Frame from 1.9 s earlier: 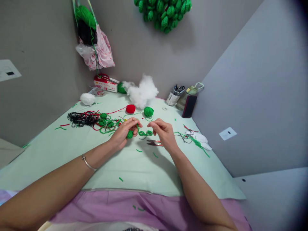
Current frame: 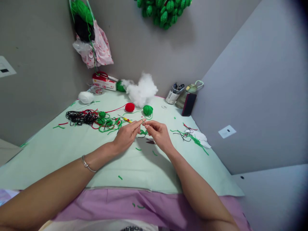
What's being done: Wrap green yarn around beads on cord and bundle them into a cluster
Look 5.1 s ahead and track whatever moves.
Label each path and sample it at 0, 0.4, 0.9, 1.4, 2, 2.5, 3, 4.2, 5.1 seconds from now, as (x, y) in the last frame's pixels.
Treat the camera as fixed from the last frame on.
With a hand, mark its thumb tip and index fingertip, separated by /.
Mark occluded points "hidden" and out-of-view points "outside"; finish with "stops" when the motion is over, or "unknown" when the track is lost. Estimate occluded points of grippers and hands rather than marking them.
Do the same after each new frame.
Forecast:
left hand: (139, 127)/(145, 119) (139, 127)/(145, 120) (140, 127)/(145, 123) (139, 127)/(145, 125) (138, 128)/(145, 125) (139, 126)/(143, 126) (142, 125)/(139, 124) (138, 126)/(136, 127) (138, 126)/(135, 127)

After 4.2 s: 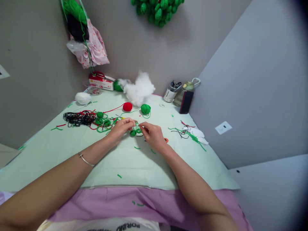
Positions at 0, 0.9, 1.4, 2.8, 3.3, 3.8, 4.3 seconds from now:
left hand: (136, 125)/(134, 126) (136, 125)/(133, 126) (133, 124)/(130, 126) (136, 125)/(134, 126) (140, 126)/(138, 126) (140, 120)/(137, 124) (140, 121)/(137, 122)

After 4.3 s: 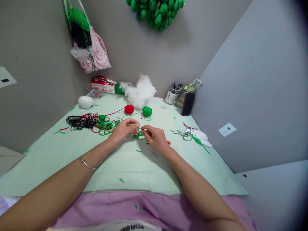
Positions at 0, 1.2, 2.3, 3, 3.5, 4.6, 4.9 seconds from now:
small green yarn-wrapped bead with tail: (136, 135) (136, 130) (141, 138) stops
left hand: (141, 124)/(138, 125) (139, 125)/(138, 127) (140, 125)/(137, 130) (143, 130)/(140, 134) stops
right hand: (144, 131)/(141, 132) (147, 127)/(146, 129) (151, 122)/(152, 124) (148, 125)/(150, 128) (152, 122)/(151, 124) stops

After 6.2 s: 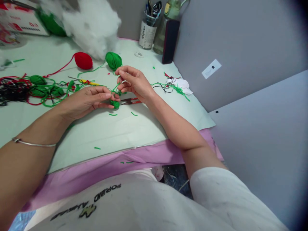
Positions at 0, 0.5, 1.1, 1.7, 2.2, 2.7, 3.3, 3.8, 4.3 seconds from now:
small green yarn-wrapped bead with tail: (116, 105) (111, 102) (105, 103) (114, 97) (101, 108) (87, 108) (90, 107) (91, 104) (134, 84)
left hand: (113, 95)/(112, 100) (109, 90)/(111, 96) (103, 84)/(106, 90) (103, 82)/(104, 92) (104, 81)/(104, 93) (107, 85)/(109, 92) (109, 88)/(113, 95) (103, 81)/(112, 93) (118, 94)/(119, 92)
right hand: (117, 69)/(117, 74) (114, 68)/(117, 74) (112, 68)/(116, 73) (113, 63)/(116, 69) (108, 65)/(111, 71) (110, 60)/(112, 69) (112, 63)/(112, 67) (115, 57)/(116, 62) (124, 45)/(127, 55)

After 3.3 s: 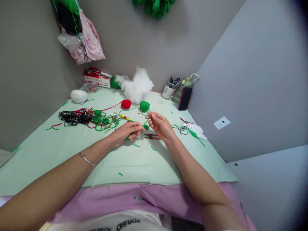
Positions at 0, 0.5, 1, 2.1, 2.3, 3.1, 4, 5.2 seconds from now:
small green yarn-wrapped bead with tail: (128, 138) (129, 136) (162, 128) hidden hidden hidden (148, 129) (140, 134)
green cord with leaf-shaped ends: (146, 127) (146, 127) (143, 127) (136, 124) (137, 124) (137, 124) (139, 123) (138, 127)
left hand: (144, 127)/(144, 131) (142, 122)/(143, 130) (145, 130)/(145, 128) (142, 119)/(135, 120) (142, 120)/(135, 121) (140, 118)/(134, 119) (142, 119)/(140, 123) (144, 121)/(142, 125)
right hand: (151, 114)/(148, 115) (153, 112)/(152, 112) (161, 107)/(160, 110) (138, 123)/(144, 123) (137, 125)/(143, 124) (138, 124)/(143, 123) (151, 114)/(153, 118) (145, 120)/(145, 121)

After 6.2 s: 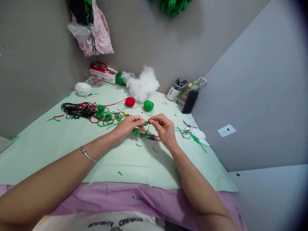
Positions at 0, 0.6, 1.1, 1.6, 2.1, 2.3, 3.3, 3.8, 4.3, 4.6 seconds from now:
small green yarn-wrapped bead with tail: (143, 133) (142, 133) (151, 127) (143, 135) (144, 135) (143, 136) (145, 134) (150, 134) (144, 122) (142, 118)
green cord with leaf-shaped ends: (141, 126) (142, 126) (144, 131) (145, 131) (146, 131) (144, 131) (141, 133) (137, 135) (137, 133) (137, 129)
left hand: (148, 121)/(146, 125) (148, 122)/(145, 125) (149, 128)/(147, 129) (149, 126)/(148, 129) (150, 126)/(148, 128) (149, 126)/(147, 129) (149, 128)/(145, 130) (149, 133)/(146, 133) (146, 129)/(151, 121) (144, 117)/(147, 120)
right hand: (150, 120)/(149, 121) (150, 120)/(150, 121) (150, 121)/(149, 121) (149, 123)/(145, 122) (148, 123)/(149, 124) (147, 124)/(149, 125) (160, 114)/(161, 115) (162, 112)/(164, 115) (161, 114)/(163, 114) (158, 115)/(157, 112)

